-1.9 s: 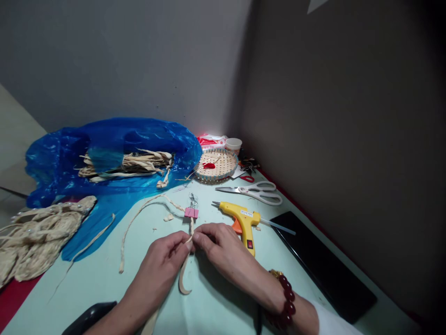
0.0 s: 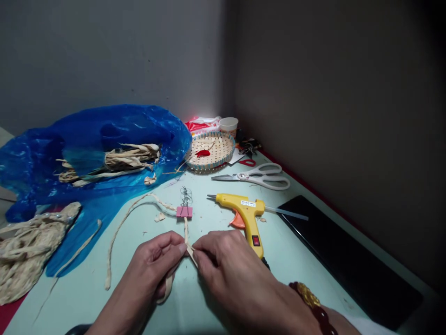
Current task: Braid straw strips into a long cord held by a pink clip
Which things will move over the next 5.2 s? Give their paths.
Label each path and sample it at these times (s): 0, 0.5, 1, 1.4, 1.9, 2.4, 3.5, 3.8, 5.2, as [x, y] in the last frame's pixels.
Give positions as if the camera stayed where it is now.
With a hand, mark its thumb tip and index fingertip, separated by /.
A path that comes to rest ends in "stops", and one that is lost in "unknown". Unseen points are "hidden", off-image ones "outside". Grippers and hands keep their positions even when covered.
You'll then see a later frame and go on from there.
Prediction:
left hand: [190, 239]/[185, 257] [189, 245]/[183, 260] [187, 247]/[184, 256] [190, 253]/[190, 264] [180, 260]/[181, 280] [188, 296]/[204, 290] [190, 247]/[184, 261] [188, 250]/[181, 267] [183, 259]/[177, 286]
right hand: [199, 252]/[202, 275] [192, 276]/[195, 293] [181, 274]/[184, 270] [186, 246]/[183, 261] [187, 248]/[188, 270] [188, 255]/[194, 275] [199, 256]/[204, 281] [198, 271]/[200, 285] [187, 253]/[187, 260]

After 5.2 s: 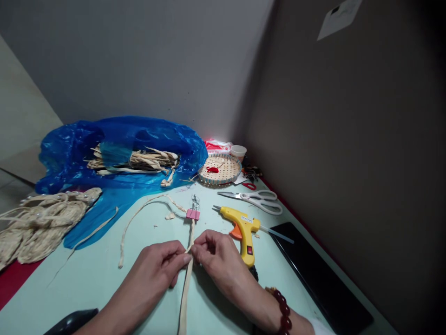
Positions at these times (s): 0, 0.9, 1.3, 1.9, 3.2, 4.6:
left hand: [191, 252]/[182, 273] [192, 287]/[192, 295] [196, 254]/[194, 253] [195, 245]/[187, 266] [196, 254]/[192, 265] [187, 285]/[198, 283]
right hand: [195, 248]/[193, 254] [193, 254]/[193, 258] [196, 253]/[194, 257] [197, 254]/[194, 265] [198, 254]/[194, 252] [196, 253]/[195, 260]

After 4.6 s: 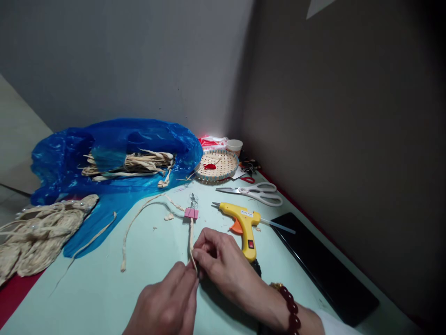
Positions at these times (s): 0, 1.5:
left hand: [189, 285]/[200, 282] [196, 252]/[188, 272]
right hand: [197, 252]/[195, 259] [200, 268]/[197, 276]

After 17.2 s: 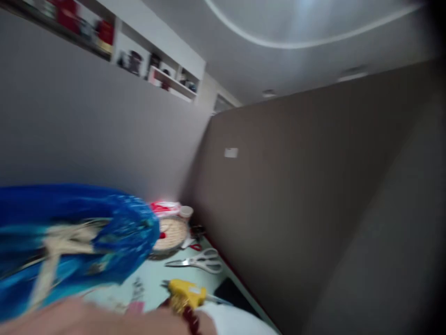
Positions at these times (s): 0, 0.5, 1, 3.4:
long straw strip: hidden hidden [218, 293] [155, 259]

